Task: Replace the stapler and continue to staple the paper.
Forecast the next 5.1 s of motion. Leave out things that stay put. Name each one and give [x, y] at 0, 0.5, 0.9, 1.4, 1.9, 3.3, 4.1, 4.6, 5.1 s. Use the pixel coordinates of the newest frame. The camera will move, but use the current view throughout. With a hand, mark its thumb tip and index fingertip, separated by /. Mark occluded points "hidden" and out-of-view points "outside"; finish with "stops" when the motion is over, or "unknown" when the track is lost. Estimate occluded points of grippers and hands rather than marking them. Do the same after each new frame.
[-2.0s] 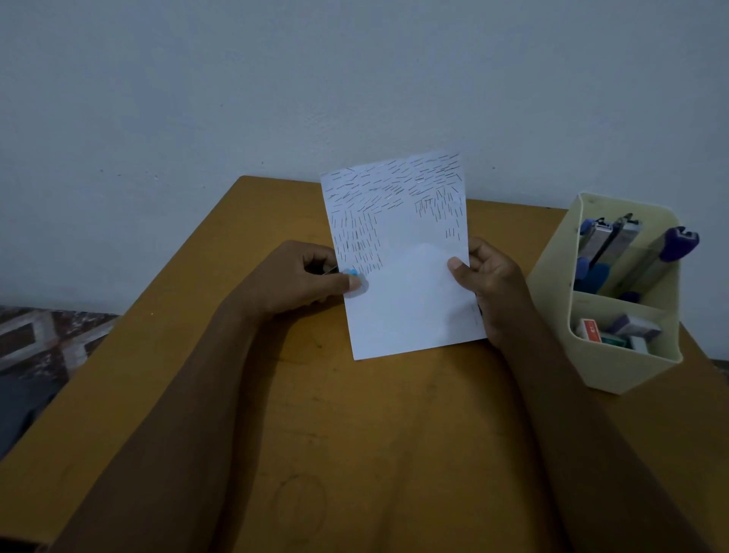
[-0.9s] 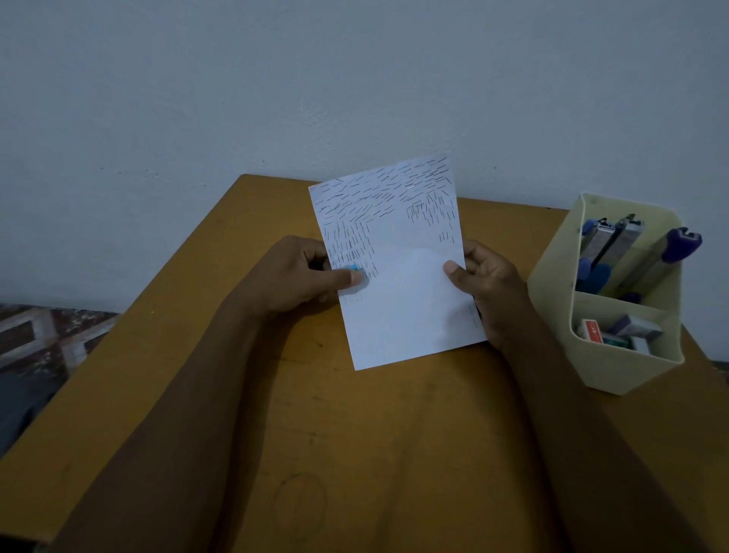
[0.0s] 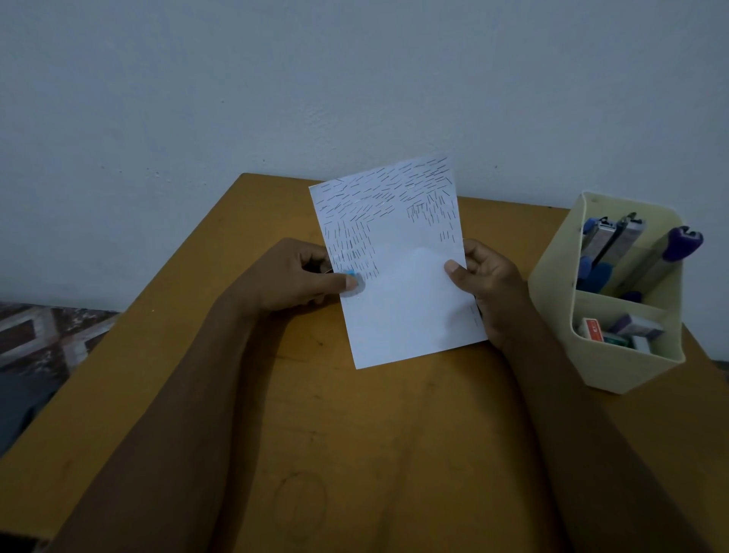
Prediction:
white paper covered in staples: [400, 262] [399, 262] [399, 263] [399, 264] [408, 263] [401, 301] [396, 291] [407, 258] [399, 256]
metal stapler with light blue tip: [337, 275] [337, 275] [338, 274] [339, 274] [316, 278] [351, 284] [310, 279] [313, 279] [327, 278]
left hand: [358, 278]/[346, 286] [359, 276]/[349, 285] [357, 275]/[351, 283] [358, 275]/[355, 278] [338, 236]/[349, 281] [376, 270]/[375, 272] [336, 259]/[335, 263] [337, 251]/[336, 284] [351, 273]/[336, 286]
right hand: [446, 264]/[437, 244] [446, 264]/[437, 243] [445, 265]/[436, 243] [445, 263]/[436, 243] [454, 260]/[442, 248] [382, 270]/[381, 259] [427, 271]/[463, 267] [459, 244]/[458, 243] [452, 241]/[449, 239]

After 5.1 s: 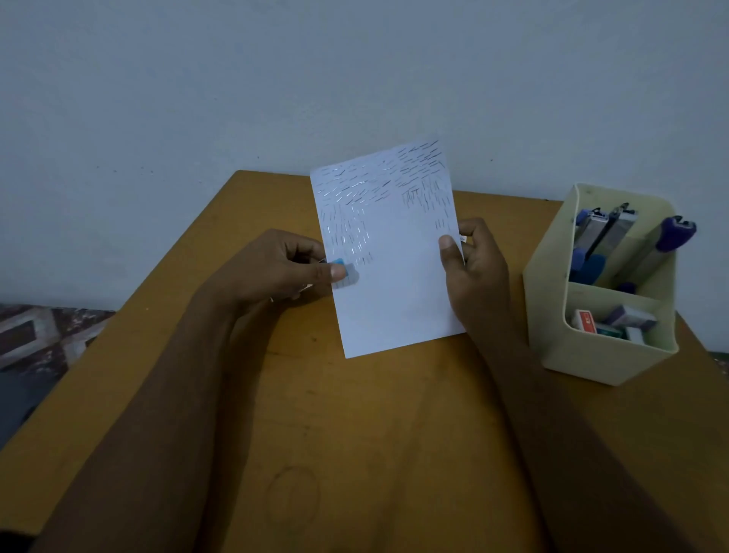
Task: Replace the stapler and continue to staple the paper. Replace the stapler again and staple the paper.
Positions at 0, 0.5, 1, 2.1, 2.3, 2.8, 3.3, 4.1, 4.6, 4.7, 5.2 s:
white paper covered in staples: [392, 251] [389, 251] [392, 249] [394, 250] [395, 251] [397, 253] [387, 298] [404, 301] stops
metal stapler with light blue tip: [319, 274] [323, 259] [332, 271] [321, 274] [323, 273] [327, 267] [329, 236] [658, 171] [687, 217] [673, 228] [629, 249]
left hand: [343, 268]/[329, 282] [347, 260]/[328, 278] [353, 273]/[346, 277] [348, 263]/[323, 286] [348, 265]/[323, 285] [350, 264]/[334, 281] [342, 247]/[326, 231] [642, 172]/[661, 118] [690, 213]/[714, 172] [677, 224]/[696, 186] [623, 242]/[638, 200]
right hand: [445, 235]/[442, 233] [442, 236]/[440, 231] [446, 235]/[444, 230] [449, 237]/[444, 236] [448, 237]/[444, 236] [448, 238]/[447, 240] [428, 268]/[436, 260] [694, 221]/[670, 221] [696, 242]/[702, 218] [689, 247]/[696, 220] [663, 252]/[686, 216]

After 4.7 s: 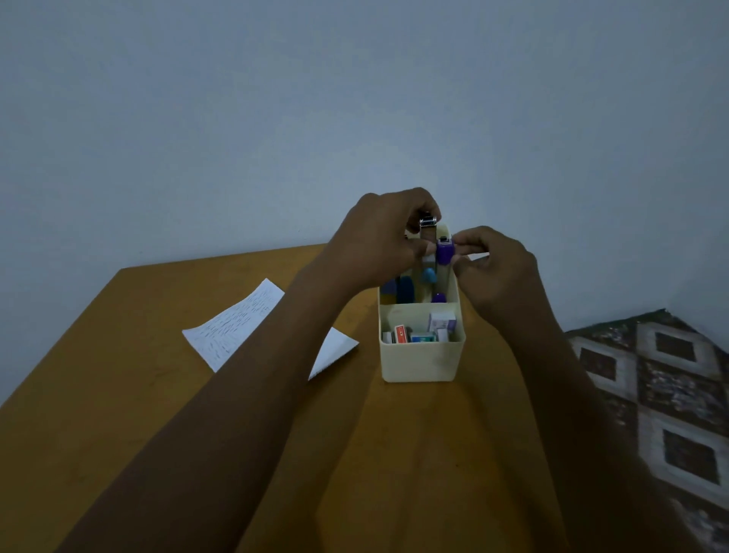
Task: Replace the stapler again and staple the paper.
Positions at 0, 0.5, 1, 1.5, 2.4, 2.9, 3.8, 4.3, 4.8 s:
metal stapler with light blue tip: [428, 249] [424, 268] stops
metal stapler with darker blue tip: [406, 285] [406, 285] [405, 248] [349, 226] [250, 315] [249, 316] [248, 317] [247, 317] [253, 315]
left hand: [432, 245]/[437, 215] [418, 263]/[422, 229] [413, 215]/[413, 189] [339, 189]/[330, 184] [255, 322]/[257, 329] [255, 317]/[254, 322] stops
right hand: [453, 258]/[456, 236] [442, 265]/[452, 235] [437, 249]/[446, 216] [352, 252]/[359, 216] [250, 314]/[266, 295] [274, 313]/[273, 302] [264, 310]/[262, 303] [264, 309]/[262, 302] [275, 307]/[276, 302]

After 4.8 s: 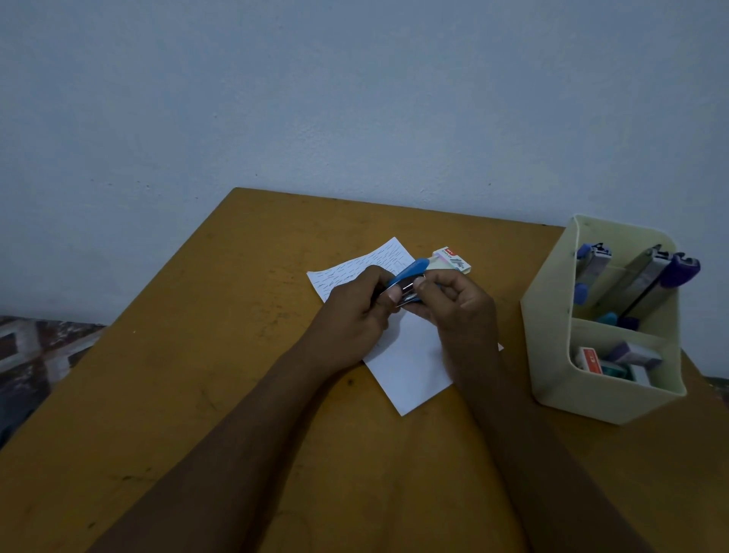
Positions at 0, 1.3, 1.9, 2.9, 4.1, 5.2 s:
metal stapler with darker blue tip: [402, 282] [378, 291] [392, 321] [391, 332] [429, 289] [404, 318]
left hand: [400, 285]/[401, 289] [351, 256]/[355, 257] [402, 303]/[401, 292] [414, 313]/[411, 308] [411, 320]/[432, 282] [415, 313]/[421, 294]
right hand: [420, 278]/[419, 271] [436, 278]/[442, 270] [448, 271]/[444, 266] [432, 279]/[433, 274] [451, 270]/[451, 265] [435, 274]/[438, 266]

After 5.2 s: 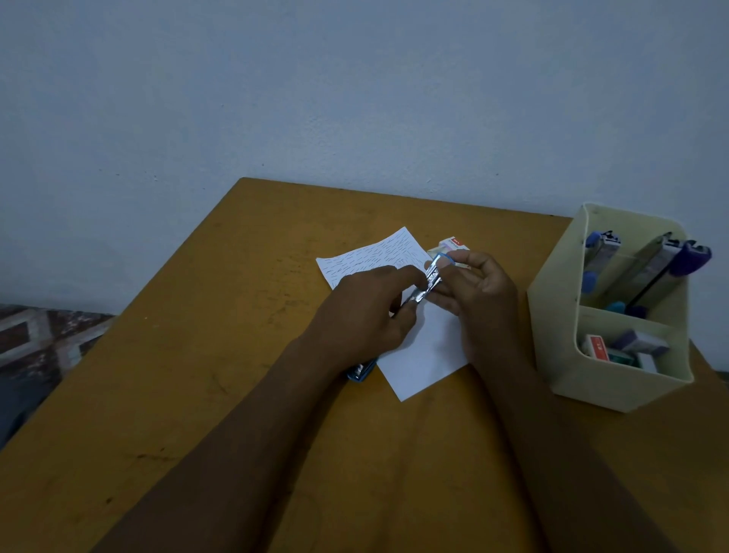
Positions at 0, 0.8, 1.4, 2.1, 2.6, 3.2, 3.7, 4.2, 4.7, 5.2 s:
metal stapler with darker blue tip: [410, 306] [400, 313] [385, 328] [383, 312] [389, 272] [401, 282] [370, 269] [368, 272] [381, 283] [335, 323]
short strip of staples: hidden hidden hidden hidden hidden [415, 312] [419, 304] [423, 297] [426, 293] [572, 332]
left hand: [422, 301]/[427, 282] [400, 298]/[412, 289] [389, 302]/[398, 299] [394, 306]/[387, 286] [387, 285]/[391, 251] [379, 284]/[394, 256] [363, 262]/[366, 250] [364, 263]/[366, 253] [370, 284]/[360, 289] [520, 297]/[520, 275]
right hand: [441, 263]/[444, 255] [429, 267]/[440, 262] [420, 270]/[429, 269] [436, 265]/[440, 255] [433, 275]/[431, 259] [425, 288]/[427, 265] [406, 304]/[422, 286] [424, 289]/[426, 281] [433, 284]/[418, 282] [578, 325]/[567, 314]

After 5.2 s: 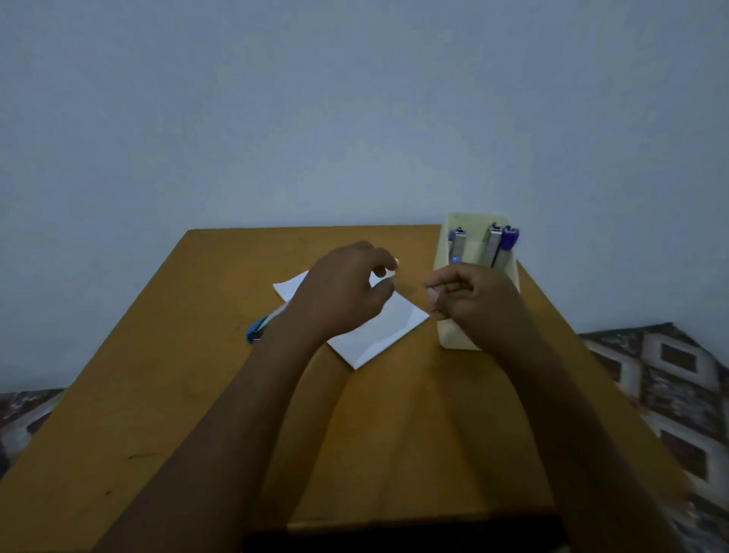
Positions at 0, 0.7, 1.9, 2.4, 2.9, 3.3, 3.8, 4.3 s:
metal stapler with darker blue tip: [271, 322] [271, 322] [271, 322] [271, 322] [321, 279] [312, 283] stops
left hand: [394, 278]/[396, 264] outside [448, 302]/[441, 316] [312, 282]/[317, 283] [324, 281]/[328, 268] [313, 284]/[314, 268] [309, 294]/[313, 277] [308, 293]/[312, 277]
right hand: [431, 288]/[423, 282] outside [478, 333]/[466, 345] [377, 283]/[372, 271] [377, 265]/[382, 265] [373, 266]/[381, 263] [372, 267]/[374, 266] [373, 257]/[378, 261]

